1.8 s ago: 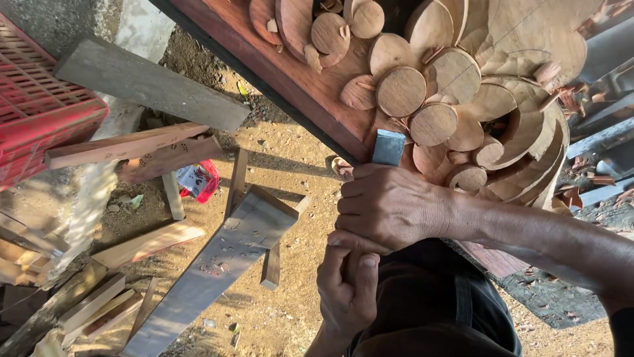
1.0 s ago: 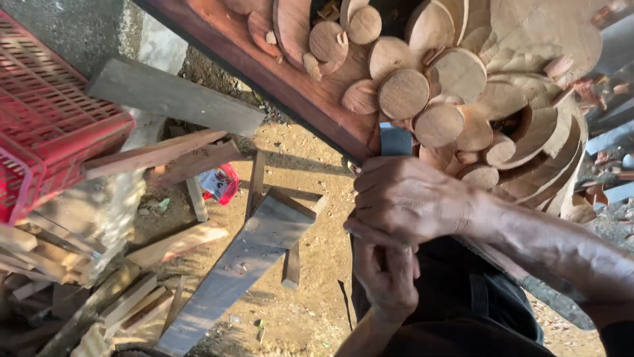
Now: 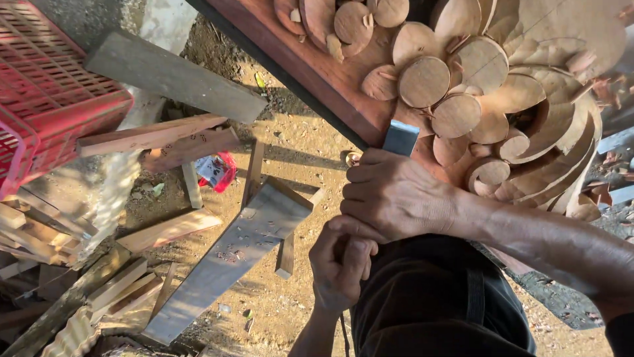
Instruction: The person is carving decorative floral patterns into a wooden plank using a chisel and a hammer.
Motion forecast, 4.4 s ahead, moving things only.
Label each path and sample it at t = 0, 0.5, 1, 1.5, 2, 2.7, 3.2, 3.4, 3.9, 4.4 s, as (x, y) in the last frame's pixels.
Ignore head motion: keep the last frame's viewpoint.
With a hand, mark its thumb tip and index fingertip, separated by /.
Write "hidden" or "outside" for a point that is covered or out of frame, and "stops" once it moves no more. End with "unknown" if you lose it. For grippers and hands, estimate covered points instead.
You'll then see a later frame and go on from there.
wide flat chisel with light wooden handle: (398, 146) (397, 135) (398, 140) (412, 152) (404, 139) (407, 130) (418, 121) (363, 223) (332, 234) (294, 236)
left hand: (359, 236)/(371, 238) (359, 230)/(368, 231) (359, 238)/(364, 235) (358, 248)/(370, 242) (368, 240)/(368, 234) (367, 236)/(374, 224) (363, 241)/(360, 214) (339, 283)/(328, 260) (316, 293)/(310, 268) (280, 293)/(277, 269)
right hand: (339, 233)/(370, 212) (334, 214)/(366, 205) (340, 211)/(367, 202) (347, 236)/(364, 210) (342, 214)/(372, 205) (349, 222)/(375, 198) (358, 225)/(371, 192) (403, 118)/(440, 73) outside (454, 98)/(460, 95)

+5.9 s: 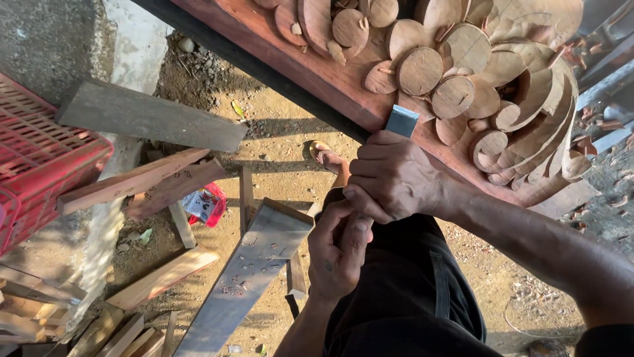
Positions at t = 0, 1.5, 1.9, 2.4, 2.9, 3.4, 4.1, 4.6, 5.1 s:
wide flat chisel with light wooden handle: (399, 127) (399, 132) (397, 123) (401, 117) (469, 201) (403, 138) (412, 138) (417, 134) (412, 145)
left hand: (362, 224)/(363, 210) (357, 215)/(359, 203) (359, 216)/(361, 207) (356, 206)/(357, 196) (391, 271)/(395, 259) (357, 224)/(360, 218) (364, 223)/(361, 213) (373, 219)/(370, 210) (361, 227)/(357, 220)
right hand: (349, 190)/(372, 190) (353, 182)/(362, 181) (348, 180)/(366, 182) (349, 170)/(360, 172) (395, 240)/(399, 229) (351, 206)/(371, 193) (371, 204)/(389, 194) (372, 194)/(390, 190) (367, 202)/(383, 195)

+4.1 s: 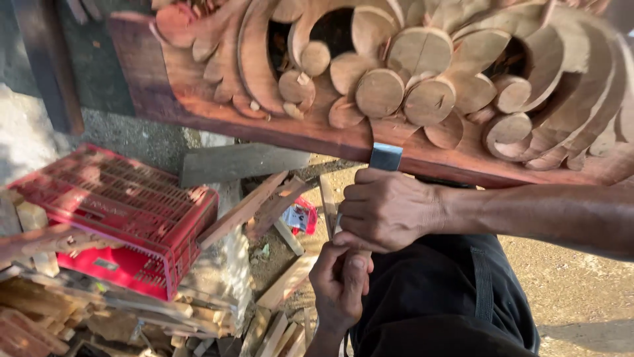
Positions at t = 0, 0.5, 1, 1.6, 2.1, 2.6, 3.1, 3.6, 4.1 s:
wide flat chisel with light wooden handle: (384, 162) (386, 157) (391, 166) (394, 149) (392, 142) (396, 156) (449, 208) (433, 209) outside
left hand: (354, 256)/(359, 242) (360, 251)/(363, 240) (355, 259)/(359, 248) (359, 255)/(362, 244) (359, 243)/(361, 235) (359, 256)/(367, 241) (342, 117)/(348, 80) (347, 153)/(354, 112) (269, 278)/(272, 261)
right hand: (343, 244)/(365, 227) (342, 235)/(366, 223) (342, 241)/(363, 227) (346, 226)/(366, 216) (342, 217)/(367, 211) (348, 236)/(370, 220) (393, 222)/(415, 217) (450, 173)/(450, 189) outside

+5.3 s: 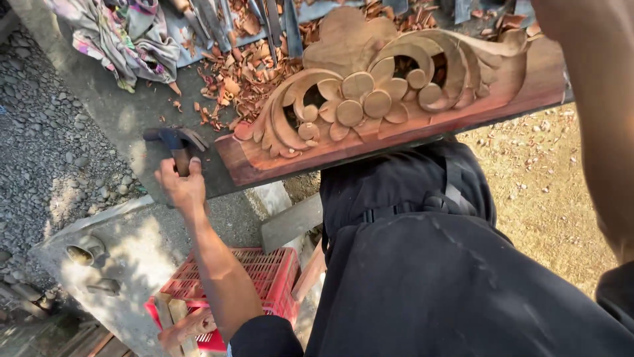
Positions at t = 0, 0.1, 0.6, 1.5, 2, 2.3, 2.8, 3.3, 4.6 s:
claw hammer: (179, 155) (179, 149) (171, 132) (421, 116) (408, 113) (401, 111) (383, 78) (400, 102) (364, 105)
left hand: (196, 160)/(178, 161) (196, 157)/(178, 158) (186, 134)/(173, 132) (385, 129)/(399, 83) unknown

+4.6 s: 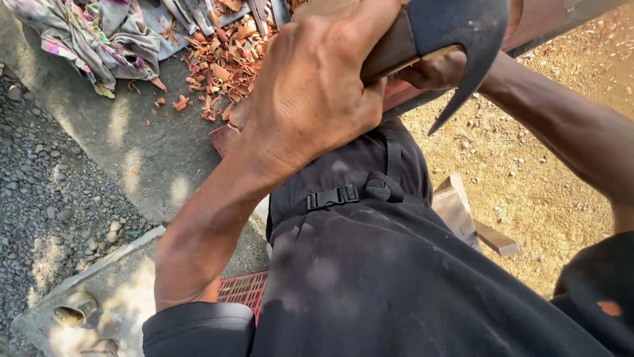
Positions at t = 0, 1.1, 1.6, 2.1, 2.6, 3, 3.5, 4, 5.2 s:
claw hammer: (401, 42) (392, 34) (366, 66) (227, 113) (252, 107) (276, 165) (254, 139) (258, 136) (314, 106)
gouge with worn brown wooden handle: hidden hidden (433, 76) (330, 127) (339, 115) (345, 113) (340, 115) (342, 116) (359, 99)
left hand: (385, 66)/outside (379, 60)/(385, 5) (352, 89)/(356, 41) (266, 125)/(241, 119) (285, 127)/(252, 108) (295, 142)/(279, 145) (291, 133)/(275, 142) (293, 133)/(272, 134) (334, 114)/(325, 118)

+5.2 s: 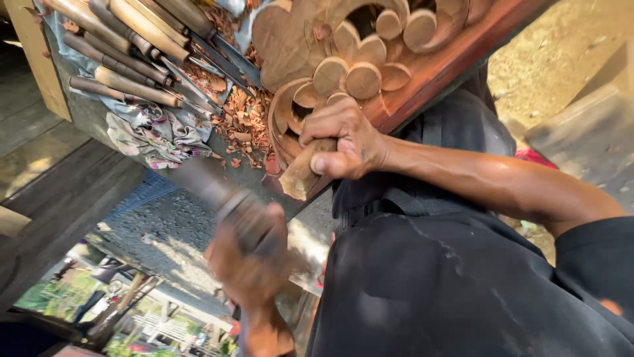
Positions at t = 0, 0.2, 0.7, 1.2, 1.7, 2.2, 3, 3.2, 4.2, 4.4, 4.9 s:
claw hammer: (248, 226) (276, 208) (204, 250) (151, 296) (248, 274) (205, 245) (180, 317) stops
gouge with worn brown wooden handle: (317, 156) (312, 160) (303, 162) (311, 171) (324, 163) (194, 91) outside outside hidden hidden hidden
left hand: (281, 208)/(273, 217) (285, 204)/(272, 207) (249, 220)/(232, 233) (227, 255)/(213, 267) (289, 214)/(280, 224) (233, 235)/(220, 233) (246, 253)/(224, 245) (283, 239)/(249, 228) (316, 178)/(291, 172) (310, 171)/(293, 170) (310, 183)/(286, 176)
right hand: (317, 161)/(313, 147) (316, 147)/(326, 154) (307, 143)/(316, 150) (315, 142)/(324, 154) (340, 132)/(331, 145) (219, 122)/(217, 89) outside outside outside outside outside

